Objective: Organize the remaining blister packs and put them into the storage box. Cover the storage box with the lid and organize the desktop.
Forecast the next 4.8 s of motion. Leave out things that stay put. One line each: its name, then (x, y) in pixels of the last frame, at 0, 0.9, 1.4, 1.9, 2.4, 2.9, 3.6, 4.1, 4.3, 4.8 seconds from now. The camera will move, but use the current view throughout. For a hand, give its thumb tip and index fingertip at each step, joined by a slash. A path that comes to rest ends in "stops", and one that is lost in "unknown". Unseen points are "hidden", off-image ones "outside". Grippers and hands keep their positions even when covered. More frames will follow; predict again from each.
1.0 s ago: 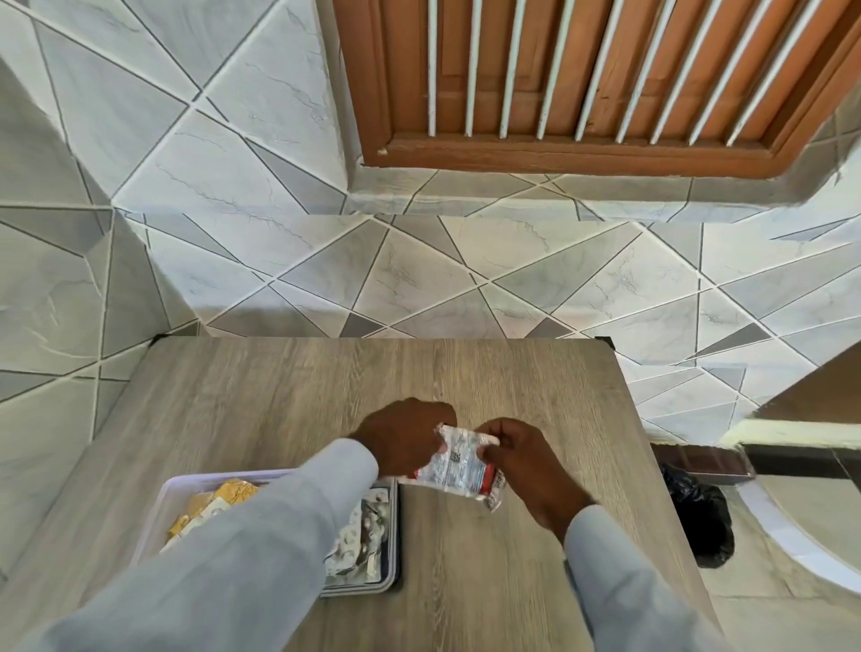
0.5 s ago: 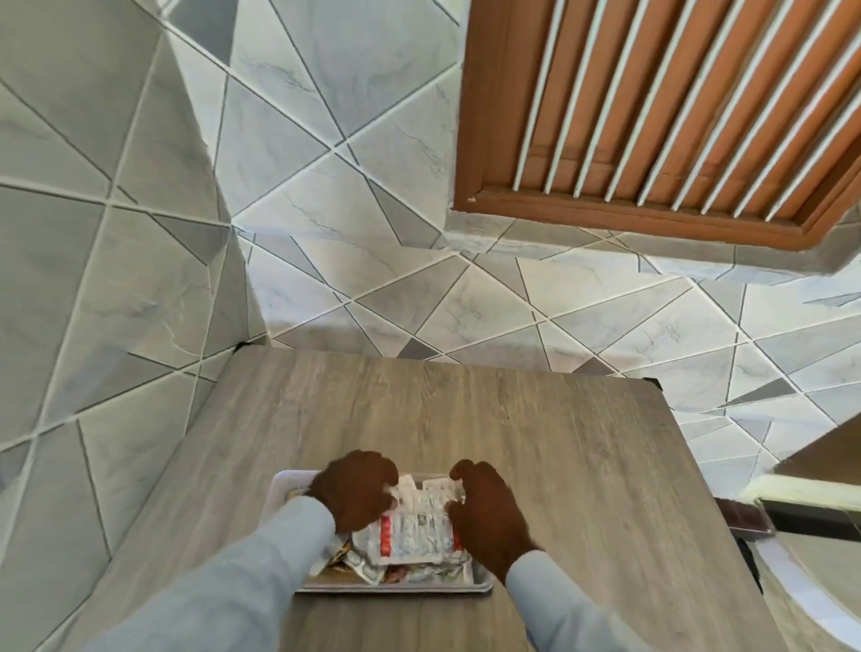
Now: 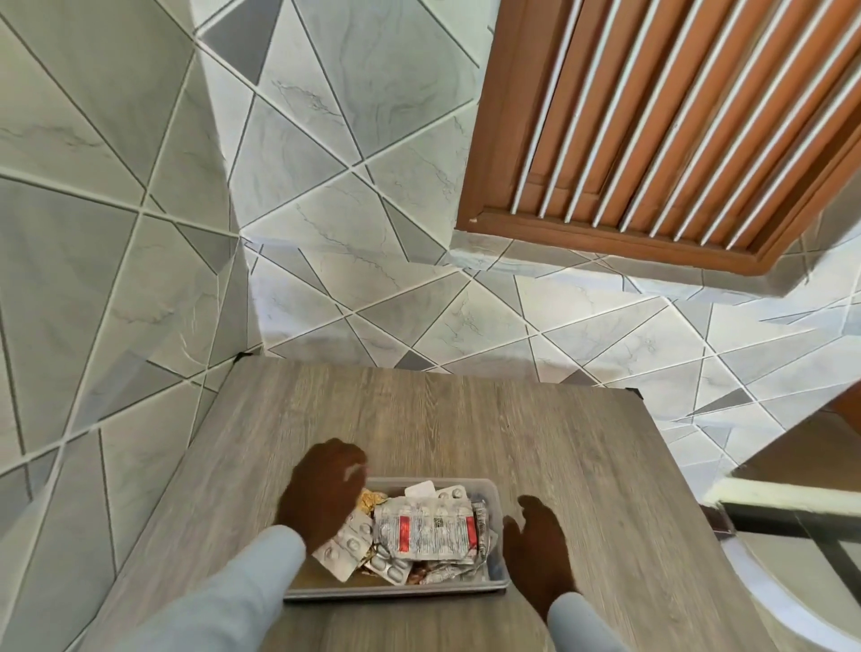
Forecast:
bunch of silver blister packs with red stripes: (430, 531) (580, 494) (522, 507) hidden hidden hidden hidden hidden hidden hidden
clear plastic storage box: (397, 540) (534, 497) (479, 514) (493, 552) (493, 552) (493, 552) hidden hidden hidden hidden
dark grey rectangular lid: hidden (378, 540) (278, 456) (425, 495) (457, 509) stops
left hand: (362, 464)/(367, 458) (274, 542)/(271, 557) (253, 395)/(238, 423) (513, 475)/(501, 485) (361, 469)/(341, 474) (354, 493)/(357, 471) (451, 502)/(427, 459) (452, 502)/(423, 460) (428, 505)/(395, 464) (433, 508)/(399, 458)
right hand: (509, 518)/(516, 497) (634, 500)/(629, 514) (566, 508)/(563, 513) (498, 440)/(475, 463) (546, 471)/(528, 472) (541, 479)/(538, 481) (480, 497)/(493, 461) (483, 496)/(492, 460) (493, 484)/(516, 452) (501, 487)/(528, 450)

